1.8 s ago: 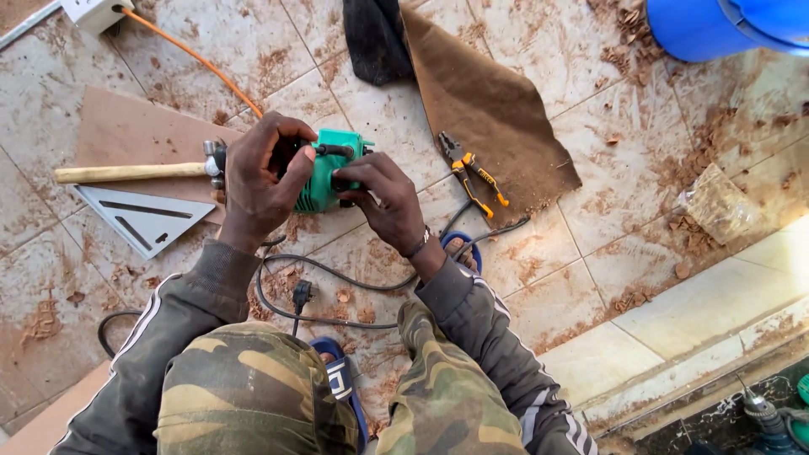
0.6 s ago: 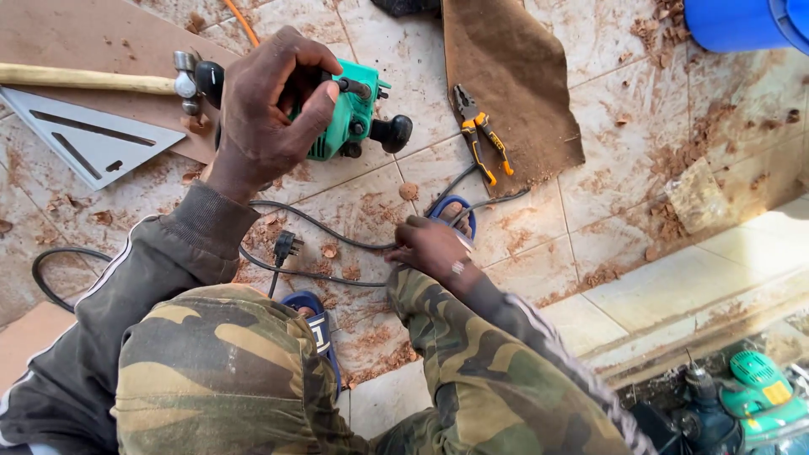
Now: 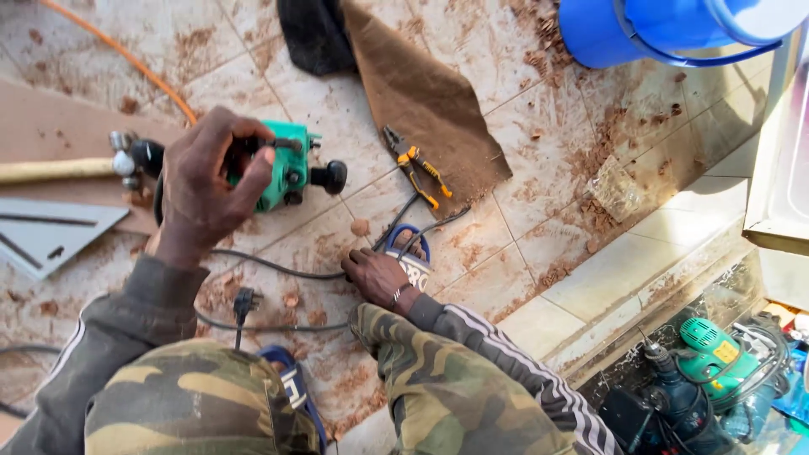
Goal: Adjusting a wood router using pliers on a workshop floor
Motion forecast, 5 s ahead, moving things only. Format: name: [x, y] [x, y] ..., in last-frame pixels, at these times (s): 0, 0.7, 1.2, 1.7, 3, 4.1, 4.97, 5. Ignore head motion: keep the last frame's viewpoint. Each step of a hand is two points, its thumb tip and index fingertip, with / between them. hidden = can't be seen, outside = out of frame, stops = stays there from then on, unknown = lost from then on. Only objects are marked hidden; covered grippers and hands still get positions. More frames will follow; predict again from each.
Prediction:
green plunge router: [263, 167] [276, 164] [270, 187] [290, 157] [288, 167] [287, 177] [273, 168] [271, 167]
left hand: [272, 149]/[272, 136] [282, 160]/[279, 145] [393, 244]/[399, 222] [288, 144]/[288, 138] [320, 126]/[281, 118] [308, 133]/[280, 140] [258, 90]/[227, 107] [245, 83]/[219, 114]
right hand: [350, 272]/[351, 266] [356, 272]/[358, 259] [393, 205]/[376, 208] [505, 217]/[513, 202] [339, 147]/[327, 160] [350, 137]/[336, 150] [349, 155]/[335, 142] [349, 156]/[336, 144]

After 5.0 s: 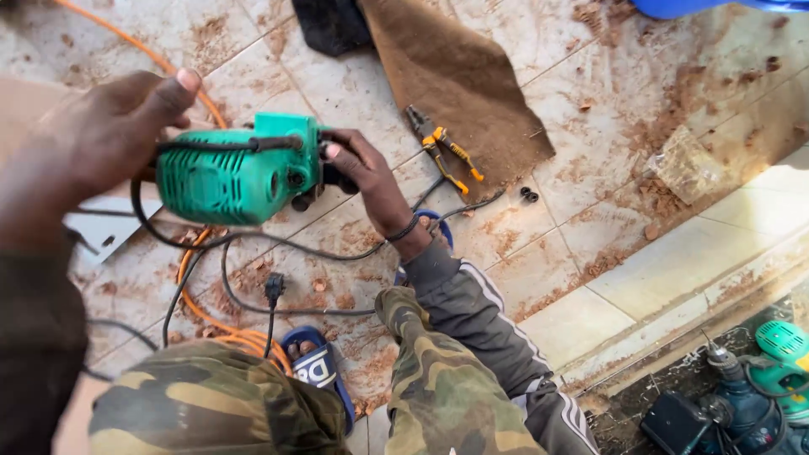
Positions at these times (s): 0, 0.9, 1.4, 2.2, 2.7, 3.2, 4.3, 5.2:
green plunge router: [240, 173] [268, 224] [293, 267] [316, 240] [341, 233] [346, 237] [335, 255] [334, 264]
left hand: [186, 80]/[177, 114] [212, 232]/[194, 220] [246, 297]/[238, 307] [296, 267]/[296, 220] [309, 207]/[310, 200] [326, 210]/[326, 204] [301, 231]/[312, 238] [311, 235]/[321, 243]
right hand: [331, 153]/[319, 137] [346, 201]/[338, 181] [344, 225]/[345, 200] [394, 223]/[390, 201] [405, 158]/[403, 158] [419, 125]/[414, 108] [408, 156]/[400, 124] [382, 169]/[391, 139]

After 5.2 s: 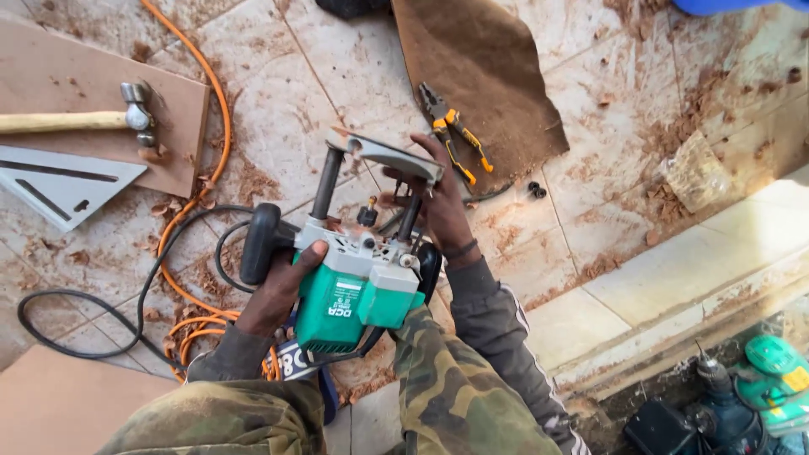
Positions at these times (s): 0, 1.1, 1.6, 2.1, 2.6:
green plunge router: [351, 272] [335, 271] [315, 262] [297, 244] [244, 138]
left hand: [329, 241]/[334, 244] [291, 232]/[307, 245] [264, 229]/[295, 229] [245, 218]/[265, 226] [186, 139]/[272, 149]
right hand: [407, 172]/[416, 135] [413, 187]/[411, 146] [379, 151]/[369, 118] [389, 222]/[370, 192] [336, 100]/[331, 65]

